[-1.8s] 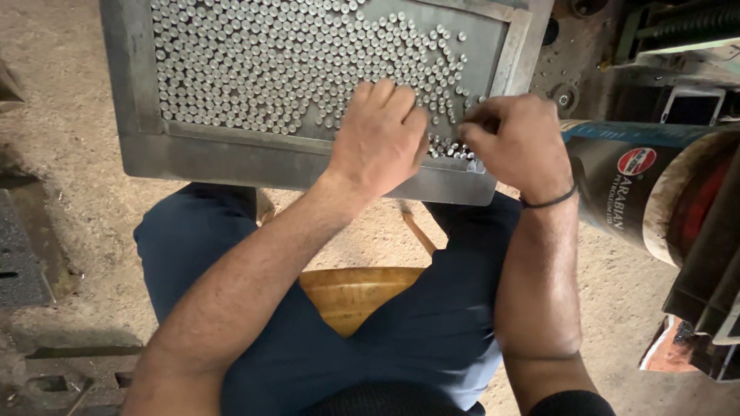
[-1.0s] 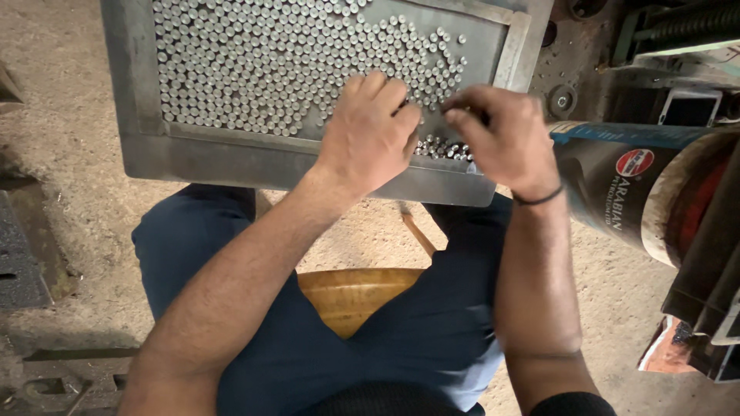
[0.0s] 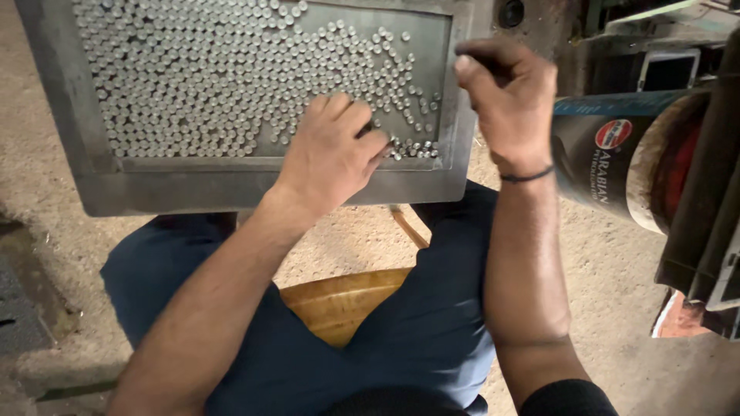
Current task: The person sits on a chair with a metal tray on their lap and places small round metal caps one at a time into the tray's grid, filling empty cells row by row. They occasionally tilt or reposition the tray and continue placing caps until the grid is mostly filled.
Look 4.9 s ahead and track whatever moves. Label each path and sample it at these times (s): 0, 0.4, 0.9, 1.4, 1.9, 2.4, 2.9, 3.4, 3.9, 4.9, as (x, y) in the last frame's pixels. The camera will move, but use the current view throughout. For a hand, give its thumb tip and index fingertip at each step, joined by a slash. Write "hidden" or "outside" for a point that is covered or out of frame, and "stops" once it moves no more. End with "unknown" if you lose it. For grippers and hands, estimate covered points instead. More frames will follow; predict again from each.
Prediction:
left hand: (382, 155)/(379, 148) (372, 142)/(366, 131) (386, 133)/(372, 125) (387, 130)/(379, 124) (391, 146)/(388, 134) (393, 142)/(387, 135) (388, 146)/(381, 145) (394, 148)/(379, 139) (375, 131)/(361, 127) (386, 150)/(386, 146)
right hand: (461, 63)/(459, 50) (415, 148)/(414, 138) (414, 127)/(430, 116) (430, 133)/(436, 122) (426, 144)/(428, 132) (443, 127)/(445, 116) (437, 133)/(438, 122) (424, 156)/(424, 144) (428, 149)/(432, 140) (448, 140)/(451, 130)

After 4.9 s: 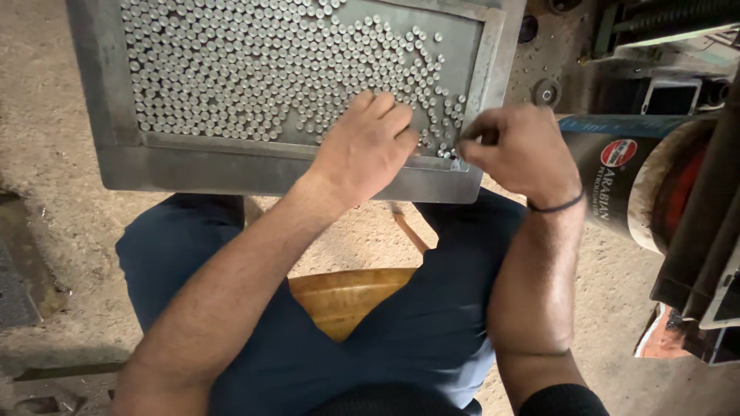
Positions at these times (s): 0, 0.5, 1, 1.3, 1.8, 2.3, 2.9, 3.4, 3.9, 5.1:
rectangular metal tray of caps: (302, 69) (302, 69) (302, 69) (302, 69) (302, 69) (302, 69) (302, 69) (302, 69) (309, 53) (299, 47)
left hand: (402, 149)/(402, 145) (413, 157)/(414, 152) (417, 146)/(408, 138) (411, 148)/(414, 137) (406, 133)/(407, 128) (385, 86)/(374, 85) (339, 61)/(330, 58) unknown
right hand: (463, 144)/(466, 134) (457, 155)/(459, 144) (461, 150)/(470, 138) (448, 155)/(457, 142) (447, 148)/(462, 136) (440, 140)/(449, 132) (406, 131)/(409, 125) (480, 75)/(495, 56) (424, 148)/(495, 107) (407, 90)/(505, 55)

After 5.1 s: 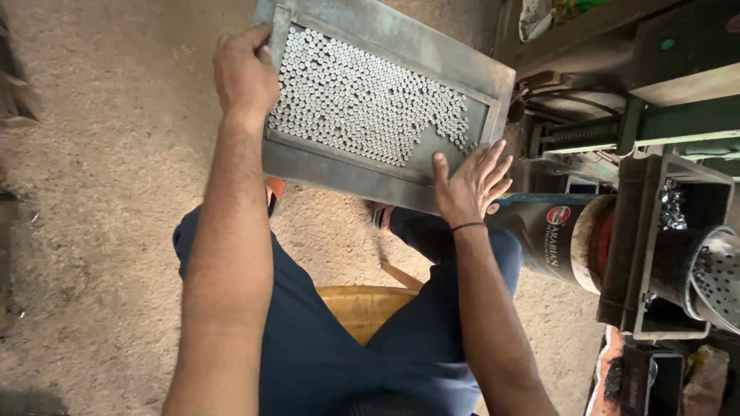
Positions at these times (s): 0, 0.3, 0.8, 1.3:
right hand: (431, 143)/(492, 133) (402, 127)/(471, 106) (432, 113)/(495, 94) (406, 108)/(465, 76)

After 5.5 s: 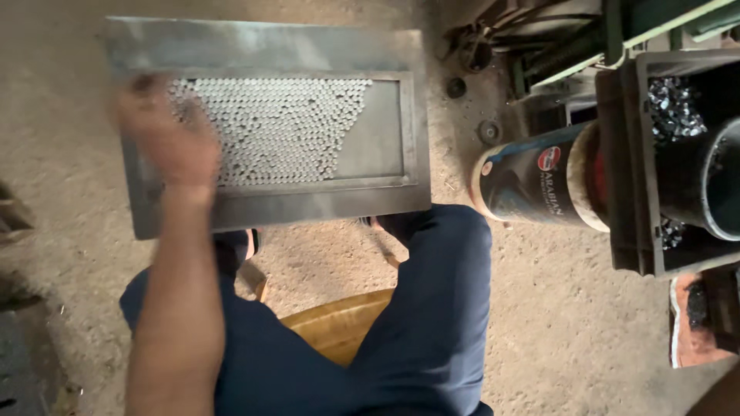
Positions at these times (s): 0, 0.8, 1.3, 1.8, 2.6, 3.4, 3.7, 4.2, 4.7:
perforated steel bowl: hidden (452, 129) (456, 131) (476, 84) outside outside (737, 178) hidden hidden
bunch of loose metal caps: hidden (424, 130) (421, 136) (416, 119) (378, 141) (376, 140) (371, 142) stops
left hand: (199, 99)/(179, 65) (396, 187)/(361, 123) (399, 185)/(361, 119) (399, 186)/(363, 119) (151, 91)/(132, 94) (129, 99)/(126, 94) (122, 88)/(122, 83) (147, 75)/(112, 54) (357, 138)/(353, 131)

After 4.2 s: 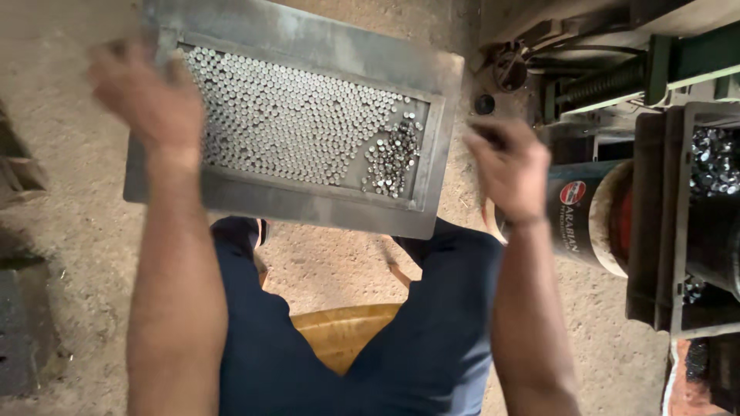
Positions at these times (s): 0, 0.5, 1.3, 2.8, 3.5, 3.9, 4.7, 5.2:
left hand: (179, 56)/(146, 30) (380, 147)/(378, 139) (379, 152)/(379, 147) (380, 158)/(374, 153) (393, 146)/(402, 137) (391, 147)/(392, 138) (402, 136)/(400, 127) (396, 139)/(390, 131)
right hand: (476, 141)/(482, 126) (423, 116)/(432, 109) (430, 130)/(434, 121) (422, 130)/(424, 125) (424, 129)/(427, 122) (421, 132)/(424, 126) (421, 140)/(425, 131) (413, 136)/(419, 127)

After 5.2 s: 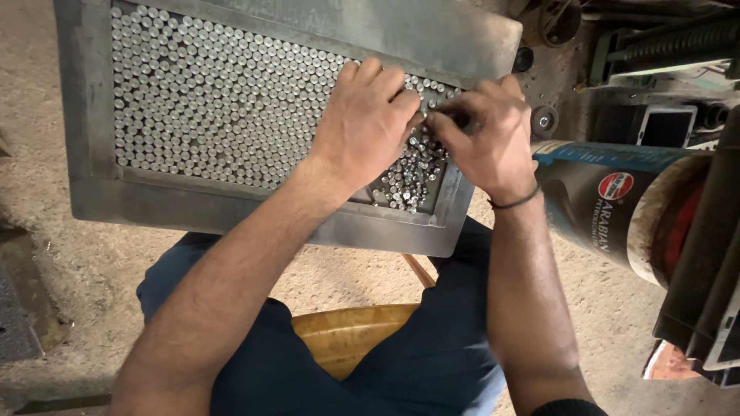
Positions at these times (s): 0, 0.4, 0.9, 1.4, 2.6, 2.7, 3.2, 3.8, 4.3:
left hand: (415, 121)/(408, 112) (417, 137)/(410, 126) (407, 132)/(402, 134) (409, 129)/(406, 126) (411, 123)/(411, 118) (409, 122)/(409, 117) (398, 103)/(391, 98) (410, 145)/(403, 140) (406, 139)/(401, 139)

